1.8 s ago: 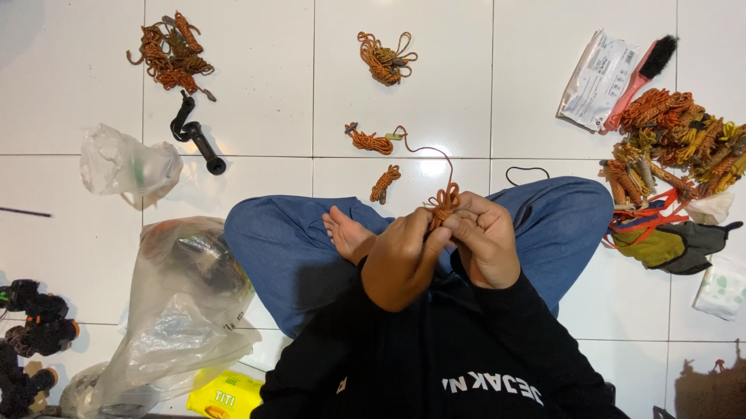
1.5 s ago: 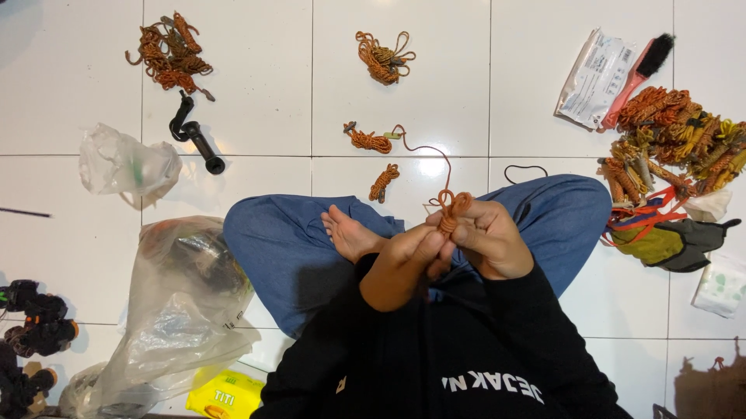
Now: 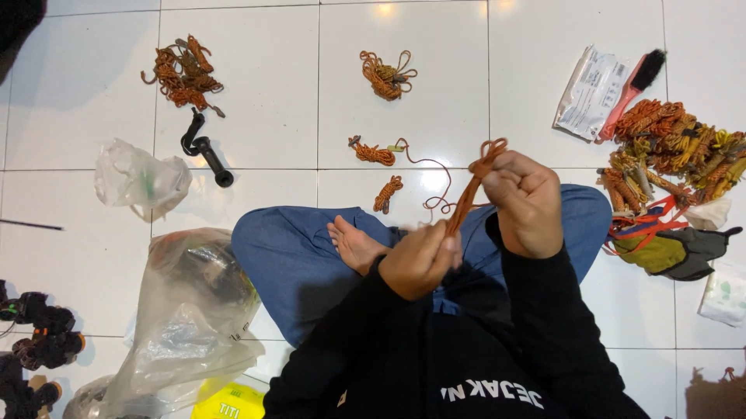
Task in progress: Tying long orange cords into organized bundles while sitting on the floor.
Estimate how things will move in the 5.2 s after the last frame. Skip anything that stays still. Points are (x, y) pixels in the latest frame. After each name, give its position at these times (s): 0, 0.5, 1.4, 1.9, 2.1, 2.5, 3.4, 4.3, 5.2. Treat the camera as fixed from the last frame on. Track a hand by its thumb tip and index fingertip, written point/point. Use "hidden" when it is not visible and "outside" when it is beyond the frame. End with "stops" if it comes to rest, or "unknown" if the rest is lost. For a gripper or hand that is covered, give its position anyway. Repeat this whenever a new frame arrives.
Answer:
orange cord with green tensioner: (471, 190) (457, 188) (473, 179) (485, 182) (493, 182) (496, 174) (454, 194) (458, 221) (467, 235)
left hand: (449, 241)/(454, 246) (446, 205)/(447, 194) (419, 208)/(421, 209) (438, 246)/(455, 208) (437, 234)/(442, 251) (431, 214)/(446, 194) (453, 225)/(461, 221) (442, 221)/(425, 267) (445, 247)/(433, 280)
right hand: (484, 172)/(482, 169) (457, 182)/(464, 172) (485, 168)/(488, 160) (503, 166)/(501, 163) (514, 161)/(507, 157) (512, 166)/(508, 160) (467, 170)/(468, 168) (472, 218)/(447, 208) (480, 228)/(470, 223)

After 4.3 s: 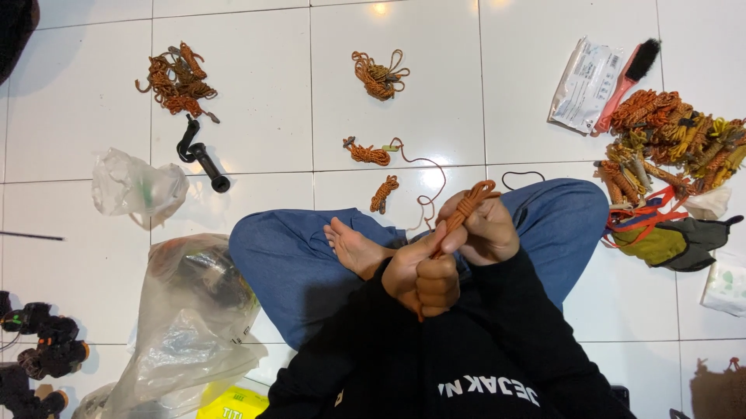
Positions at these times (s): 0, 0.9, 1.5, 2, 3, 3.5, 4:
orange cord with green tensioner: (455, 220) (463, 233) (452, 227) (455, 209) (455, 217) (456, 212) (455, 203)
left hand: (438, 220)/(423, 266) (441, 246)/(430, 279) (454, 249)/(451, 259) (448, 222)/(456, 216) (440, 211)/(447, 240) (444, 220)/(455, 249) (444, 211)/(459, 229)
right hand: (469, 216)/(444, 208) (476, 227)/(467, 221) (462, 225)/(473, 223) (452, 208)/(466, 208) (464, 215)/(451, 210) (463, 206)/(459, 212) (459, 208)/(455, 204)

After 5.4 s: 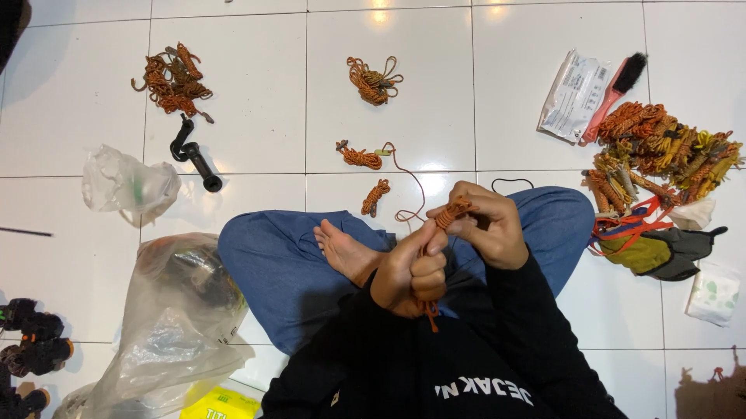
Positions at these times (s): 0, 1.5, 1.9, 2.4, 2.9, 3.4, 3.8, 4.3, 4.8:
orange cord with green tensioner: (443, 221) (454, 238) (445, 229) (425, 194) (426, 202) (425, 218) (440, 218) (444, 219) (474, 228)
left hand: (425, 219)/(428, 247) (447, 244)/(453, 251) (450, 224)/(444, 218) (419, 200)/(427, 209) (414, 199)/(426, 222) (416, 215)/(417, 236) (422, 234)/(434, 261) (439, 235)/(448, 244) (431, 265)/(425, 294)
right hand: (446, 224)/(452, 229) (456, 223)/(455, 223) (449, 213)/(471, 200) (438, 213)/(446, 221) (424, 200)/(423, 185) (428, 217)/(419, 211) (447, 214)/(440, 214) (452, 210)/(446, 219) (497, 208)/(481, 211)

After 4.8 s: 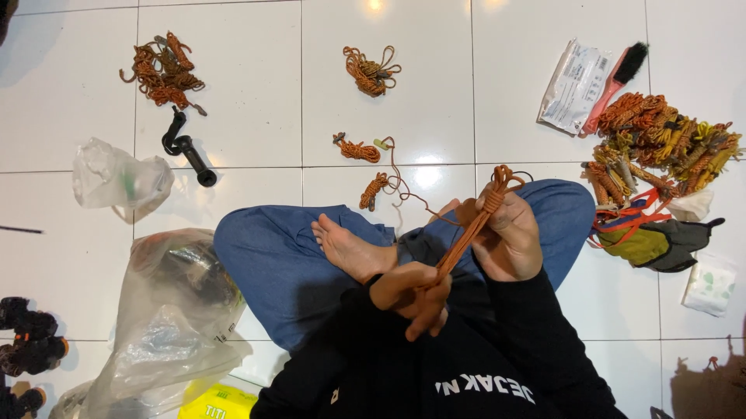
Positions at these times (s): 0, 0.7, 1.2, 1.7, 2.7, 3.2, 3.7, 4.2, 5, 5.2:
orange cord with green tensioner: (476, 226) (441, 206) (446, 207) (437, 220) (435, 223) (428, 229) (427, 223) (428, 241) (439, 232) (439, 209)
left hand: (431, 263)/(425, 291) (438, 212)/(439, 196) (440, 216)/(438, 210) (438, 225)/(445, 249) (423, 227)/(436, 266) (415, 224)/(401, 267) (422, 218)/(421, 189) (421, 228)/(419, 214) (419, 204)/(420, 179) (443, 232)/(437, 220)
right hand: (500, 207)/(483, 209) (435, 209)/(444, 206) (435, 210)/(448, 210) (445, 222)/(437, 208) (440, 224)/(431, 215) (429, 230)/(421, 234) (426, 230)/(429, 235) (428, 229)/(423, 246) (445, 216)/(434, 227) (444, 208)/(432, 217)

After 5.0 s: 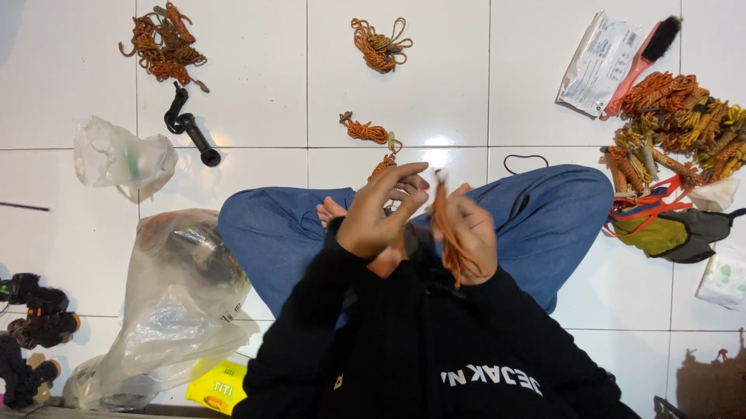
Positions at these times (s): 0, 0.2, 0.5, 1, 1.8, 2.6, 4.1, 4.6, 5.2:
orange cord with green tensioner: (443, 221) (443, 198) (444, 199) (442, 200) (435, 198) (433, 206) (442, 212) (435, 210) (432, 205)
left hand: (423, 193)/(425, 167) (447, 223)/(442, 209) (443, 209)/(443, 204) (437, 211)/(440, 217) (433, 217)/(435, 219) (425, 214)/(438, 224) (436, 229)/(439, 251) (414, 225)/(412, 241) (431, 223)/(429, 224)
right hand: (450, 205)/(438, 216) (450, 197)/(436, 206) (442, 203)/(438, 205) (439, 204)/(428, 206) (427, 210)/(431, 213) (436, 218)/(428, 203) (437, 224)/(437, 222) (435, 218)/(420, 206) (432, 211)/(433, 222)

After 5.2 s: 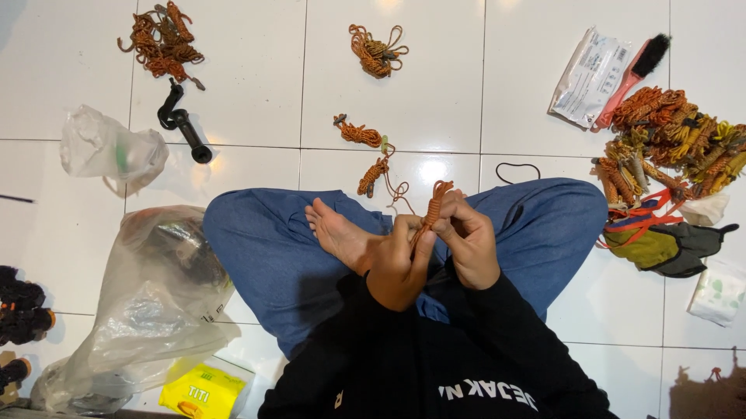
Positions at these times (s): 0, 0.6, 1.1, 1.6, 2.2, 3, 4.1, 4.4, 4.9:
orange cord with green tensioner: (432, 212) (431, 216) (428, 220) (432, 220) (435, 226) (443, 238) (442, 249) (450, 261) (458, 267)
left hand: (431, 229)/(428, 231) (416, 226)/(427, 258) (431, 246)/(424, 262) (431, 240)/(437, 247) (424, 237)/(427, 262) (431, 249)/(442, 282) (429, 257)/(431, 291) (429, 269)/(416, 305) (429, 279)/(442, 259)
right hand: (432, 217)/(433, 229) (431, 229)/(418, 232) (434, 231)/(427, 223) (434, 227)/(437, 229) (427, 234)/(433, 240) (442, 248)/(435, 234) (441, 262)/(438, 258) (451, 279)/(439, 265) (446, 295)/(443, 268)

